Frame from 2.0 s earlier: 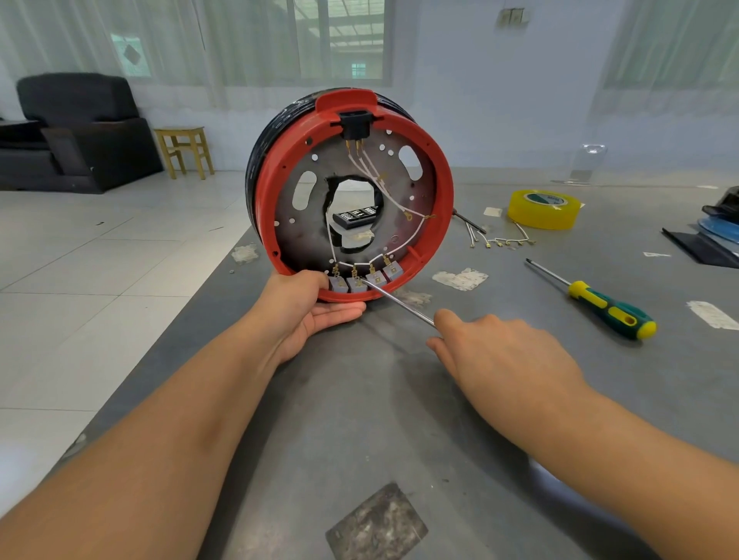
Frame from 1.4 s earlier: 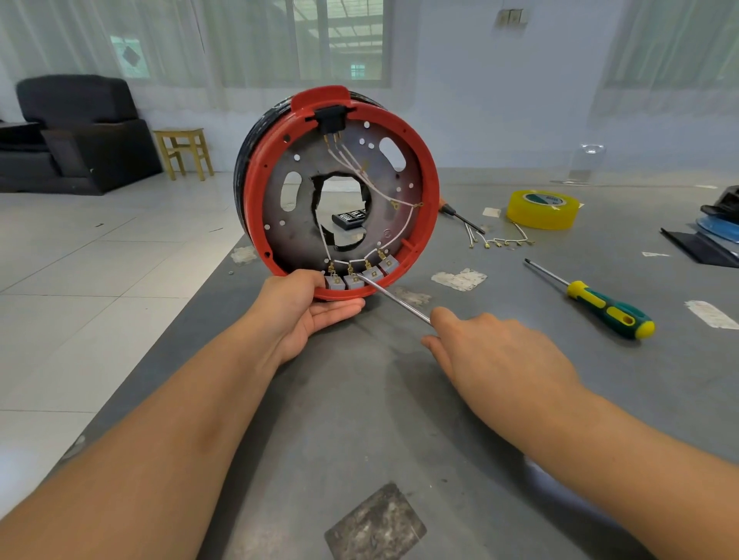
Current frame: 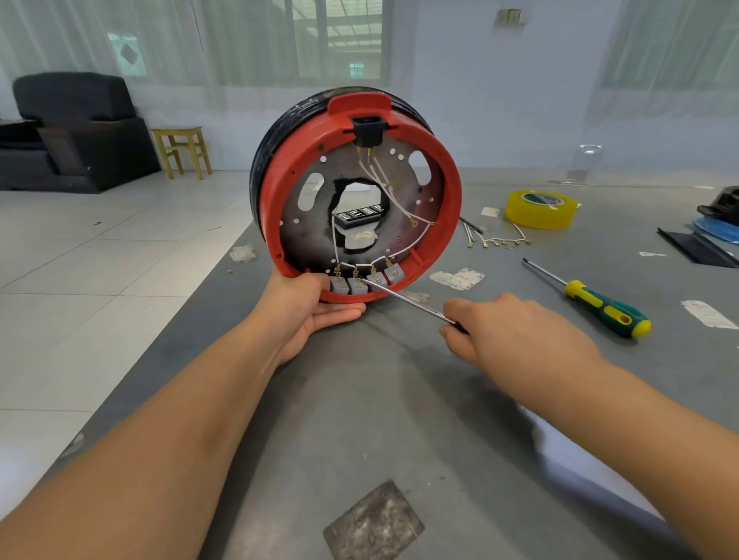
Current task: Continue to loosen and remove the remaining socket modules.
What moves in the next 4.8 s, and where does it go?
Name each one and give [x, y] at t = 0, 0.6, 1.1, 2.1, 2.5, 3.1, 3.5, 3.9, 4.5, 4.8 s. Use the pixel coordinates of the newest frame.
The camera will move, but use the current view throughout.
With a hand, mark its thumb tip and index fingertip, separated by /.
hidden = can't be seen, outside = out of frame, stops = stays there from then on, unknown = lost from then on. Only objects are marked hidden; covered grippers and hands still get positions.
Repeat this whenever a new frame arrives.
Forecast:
red and black round housing: [357, 197] [344, 192] [340, 192] [348, 196] [372, 202] [394, 195] [388, 197] [380, 198] stops
teal-handled screwdriver: [455, 324] [448, 326] [435, 325] [463, 280] [484, 278] [462, 267] [462, 267] stops
left hand: [332, 288]/[337, 273] [329, 287]/[345, 285] [332, 289]/[350, 287] [330, 270]/[324, 262] [346, 258]/[334, 261] [367, 246]/[365, 266] [379, 268]/[389, 277] [385, 280]/[396, 286] [381, 286]/[391, 287] [377, 294]/[386, 293]
right hand: [446, 318]/[465, 328] [435, 320]/[456, 329] [420, 325]/[446, 332] [453, 269]/[455, 298] [438, 256]/[463, 274] [425, 260]/[434, 263] [421, 262]/[427, 264] [417, 262]/[423, 264] [420, 263]/[420, 267] [425, 247]/[429, 269]

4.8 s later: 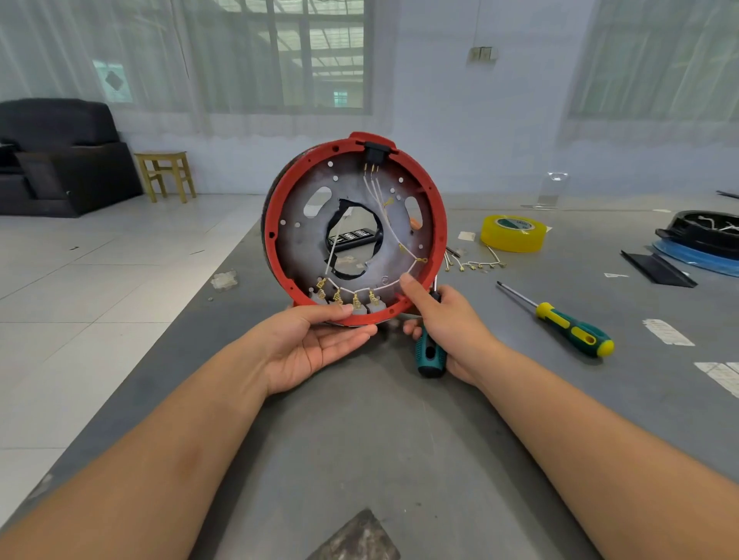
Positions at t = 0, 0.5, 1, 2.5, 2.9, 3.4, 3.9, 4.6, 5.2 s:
red and black round housing: [354, 230] [366, 238] [363, 238] [335, 230] [344, 232] [350, 233] stops
teal-handled screwdriver: [434, 297] [446, 297] [448, 297] [454, 321] [455, 329] stops
left hand: [356, 321]/[365, 319] [356, 317]/[366, 321] [362, 315]/[374, 324] [337, 303]/[344, 308] [341, 308]/[347, 310] [342, 310]/[346, 309] [342, 313]/[342, 306] [341, 313]/[340, 302] [342, 316]/[347, 311]
right hand: [401, 273]/[407, 294] [411, 289]/[420, 294] [413, 284]/[421, 292] [444, 316]/[467, 339] [438, 320]/[461, 336] [437, 315]/[459, 328] [435, 312]/[459, 325] [434, 311]/[458, 321] [433, 317]/[455, 327]

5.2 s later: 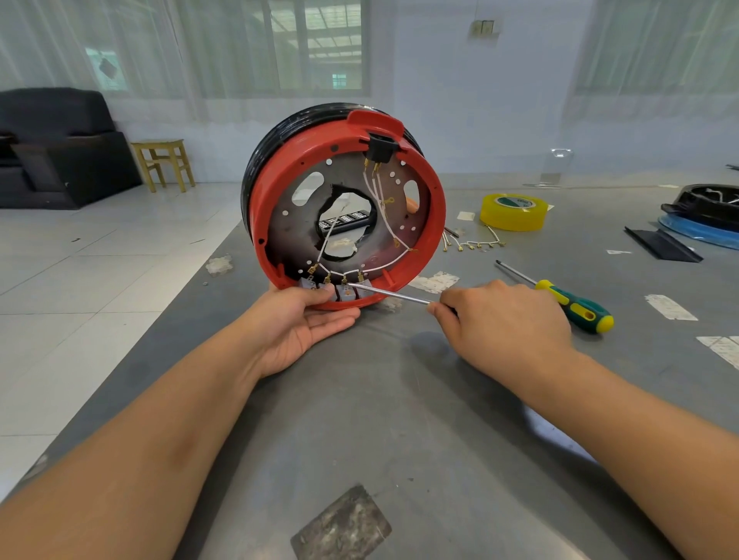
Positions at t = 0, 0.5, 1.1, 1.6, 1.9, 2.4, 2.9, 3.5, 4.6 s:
red and black round housing: [343, 208] [331, 210] [334, 211] [339, 209] [337, 207] [329, 207] [314, 205] [333, 209] [317, 209]
teal-handled screwdriver: [446, 306] [442, 303] [443, 305] [440, 313] [436, 323] [432, 339] [425, 337] [434, 335] [424, 340]
right hand: [428, 295]/[451, 306] [424, 298]/[449, 306] [431, 294]/[462, 314] [448, 313]/[459, 327] [440, 328]/[449, 333] [408, 338]/[429, 339] [402, 332]/[423, 338] [410, 335]/[431, 345] [399, 334]/[420, 349]

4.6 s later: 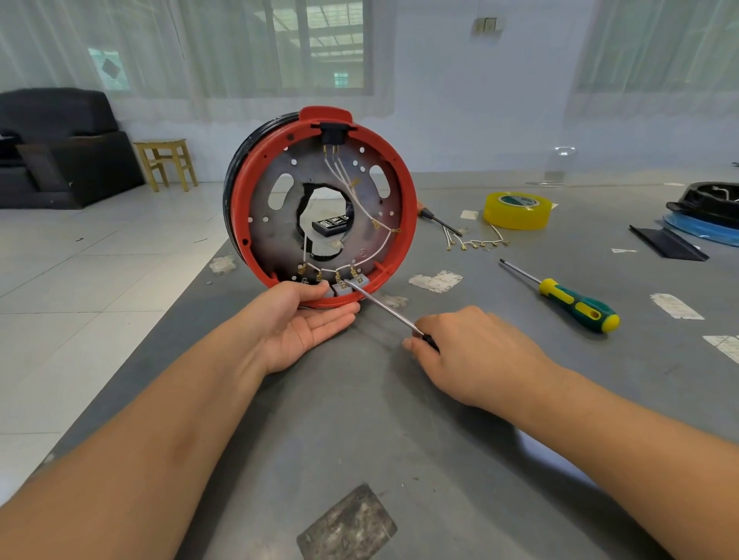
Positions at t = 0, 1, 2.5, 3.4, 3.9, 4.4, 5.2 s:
red and black round housing: [321, 208] [330, 211] [334, 210] [337, 206] [331, 203] [321, 204] [344, 206]
teal-handled screwdriver: [428, 339] [443, 327] [443, 327] [434, 335] [430, 338] [426, 335] [436, 331]
left hand: [332, 296]/[339, 296] [333, 296]/[340, 296] [333, 297]/[341, 296] [334, 297]/[345, 294] [333, 297]/[341, 291] [332, 296]/[338, 292] [335, 295]/[329, 284]
right hand: [403, 333]/[424, 348] [422, 320]/[437, 335] [430, 314]/[450, 331] [428, 324]/[444, 343] [424, 325]/[445, 348] [416, 322]/[437, 347] [425, 321]/[449, 346]

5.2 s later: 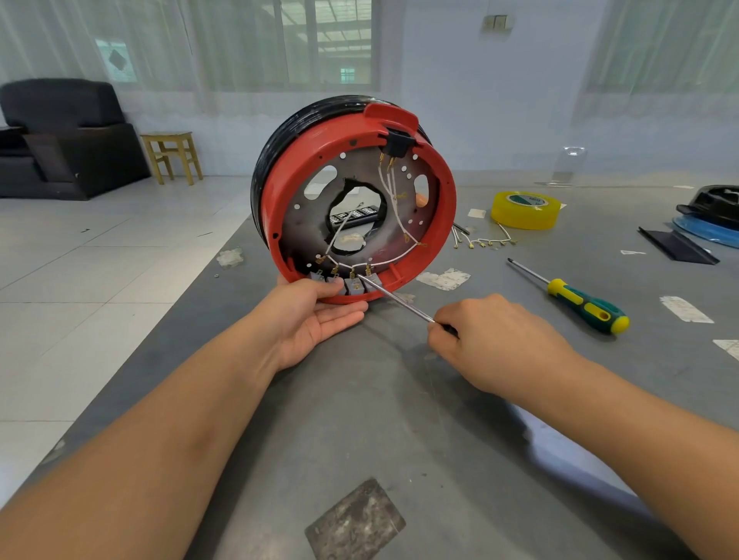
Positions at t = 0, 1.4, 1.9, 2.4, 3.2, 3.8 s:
left hand: [343, 291]/[337, 279] [344, 291]/[341, 281] [341, 291]/[340, 283] [339, 290]/[341, 285] [335, 295]/[345, 294] [338, 294]/[347, 293]
right hand: [433, 318]/[457, 344] [434, 319]/[450, 340] [435, 321]/[451, 342] [443, 322]/[451, 335] [442, 309]/[463, 322] [440, 322]/[455, 340]

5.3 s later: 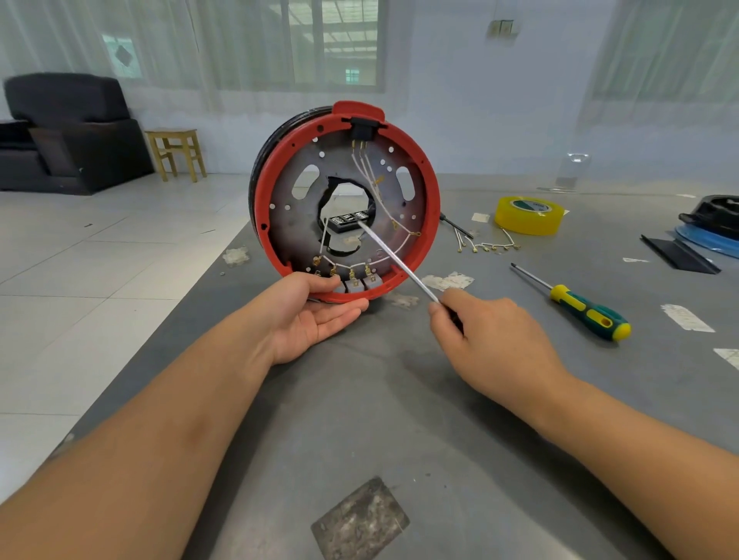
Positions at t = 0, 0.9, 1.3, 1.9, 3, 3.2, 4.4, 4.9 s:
red and black round housing: [344, 204] [378, 209] [376, 213] [369, 215] [354, 212] [362, 213] [369, 207] [364, 204]
teal-handled screwdriver: [445, 309] [466, 278] [462, 275] [459, 271] [496, 268] [463, 276] [454, 281] [446, 283]
left hand: [342, 289]/[349, 289] [366, 269]/[367, 291] [374, 316]/[349, 271] [351, 306]/[312, 277] [357, 307]/[317, 288] [359, 311]/[323, 286] [378, 305]/[329, 265] [374, 297]/[321, 259]
right hand: [434, 300]/[456, 325] [420, 268]/[435, 273] [424, 274]/[431, 272] [427, 274]/[423, 268] [451, 258]/[474, 274] [407, 268]/[425, 278] [418, 276]/[422, 283] [417, 259]/[407, 278]

